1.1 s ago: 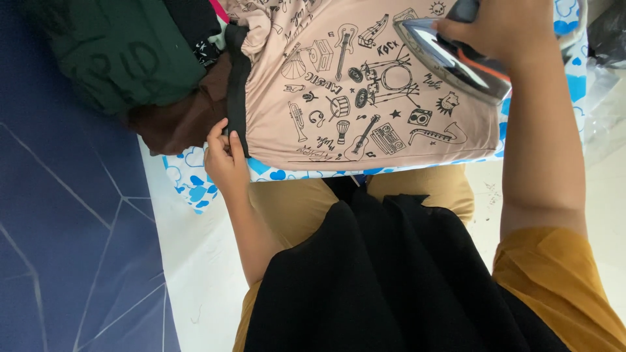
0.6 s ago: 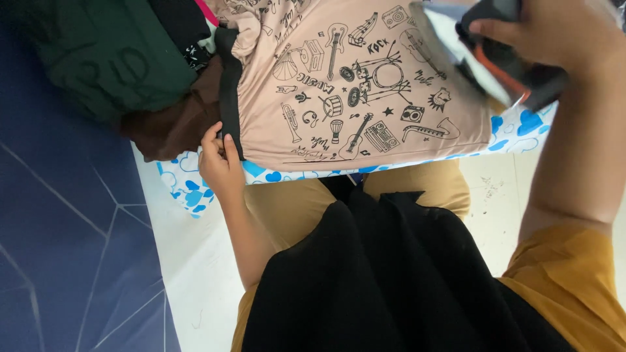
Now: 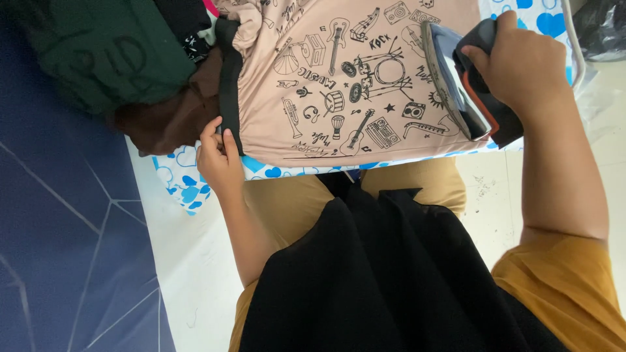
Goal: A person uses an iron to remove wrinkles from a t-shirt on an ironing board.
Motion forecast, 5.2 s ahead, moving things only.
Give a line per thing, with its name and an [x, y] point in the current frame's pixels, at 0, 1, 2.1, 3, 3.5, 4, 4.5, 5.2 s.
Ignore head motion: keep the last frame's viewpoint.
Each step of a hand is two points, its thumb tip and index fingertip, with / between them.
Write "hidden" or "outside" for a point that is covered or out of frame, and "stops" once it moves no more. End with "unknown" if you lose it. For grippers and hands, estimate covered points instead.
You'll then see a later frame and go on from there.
gray and orange clothes iron: [471, 86] [469, 102] [459, 103] [456, 106] [455, 85] [457, 47] [462, 114] [473, 55]
right hand: [468, 48]/[511, 26] [463, 66]/[505, 62] [454, 68]/[492, 69] [449, 73]/[489, 72] [449, 45]/[488, 40] [451, 0]/outside [455, 82]/[496, 81] [470, 12]/[512, 4]

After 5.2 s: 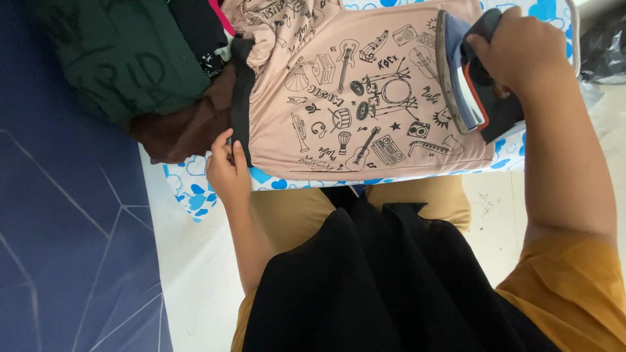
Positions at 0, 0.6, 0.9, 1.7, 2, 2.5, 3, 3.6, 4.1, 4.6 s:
gray and orange clothes iron: [476, 78] [454, 56] [467, 66] [377, 41] [414, 59] [444, 60] [349, 67] [482, 46] [401, 56] [441, 75]
right hand: [473, 37]/[514, 32] [450, 8]/outside [461, 25]/[499, 11] [341, 29]/[368, 4] [379, 51]/[418, 40] [407, 43]/[452, 48] [293, 55]/[343, 55] [461, 15]/[507, 28] [355, 14]/[404, 39] [407, 33]/[454, 60]

